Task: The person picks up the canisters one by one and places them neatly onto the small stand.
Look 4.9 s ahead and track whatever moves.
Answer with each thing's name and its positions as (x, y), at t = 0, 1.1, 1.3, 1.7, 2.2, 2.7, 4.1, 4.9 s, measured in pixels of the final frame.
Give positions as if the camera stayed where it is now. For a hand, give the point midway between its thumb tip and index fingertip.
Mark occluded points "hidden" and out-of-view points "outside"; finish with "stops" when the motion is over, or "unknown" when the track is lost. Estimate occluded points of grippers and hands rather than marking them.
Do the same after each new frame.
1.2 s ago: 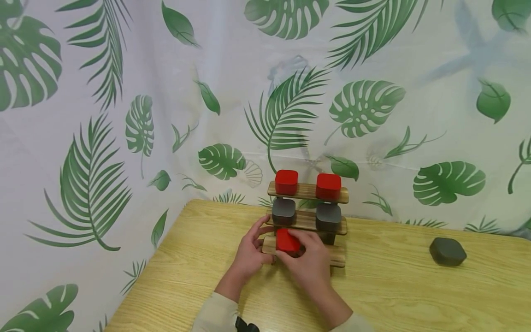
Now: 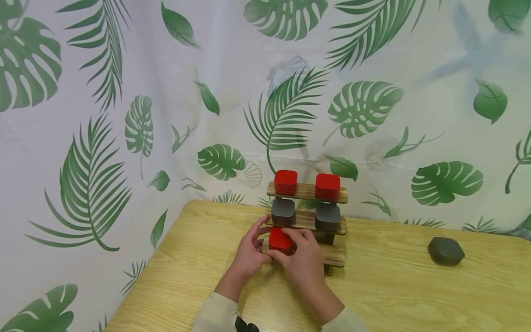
right hand: (282, 234) (294, 239) (298, 240) (308, 242) (322, 242) (333, 239) (418, 236) (438, 241)

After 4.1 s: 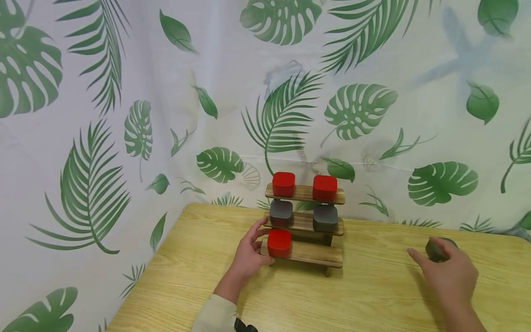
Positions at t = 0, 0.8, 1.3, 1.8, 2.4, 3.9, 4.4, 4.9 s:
dark gray square canister: (441, 249) (443, 250) (443, 249) (443, 249) (443, 248) (431, 244) (424, 245) (408, 243)
right hand: (416, 236) (435, 241) (434, 238) (433, 240) (430, 238) (421, 233) (414, 233) (399, 233)

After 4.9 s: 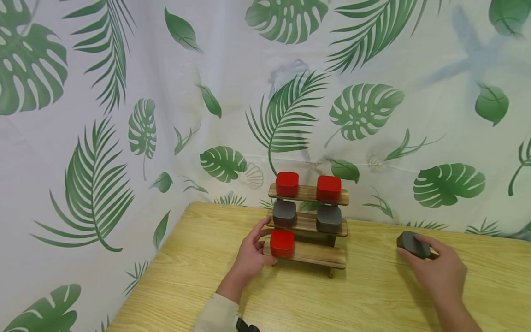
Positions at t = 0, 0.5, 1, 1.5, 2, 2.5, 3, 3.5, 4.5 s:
dark gray square canister: (413, 245) (404, 245) (396, 245) (392, 246) (386, 248) (376, 249) (365, 251) (353, 252) (338, 251)
right hand: (404, 235) (396, 235) (389, 236) (385, 236) (379, 238) (370, 241) (360, 241) (349, 242) (334, 242)

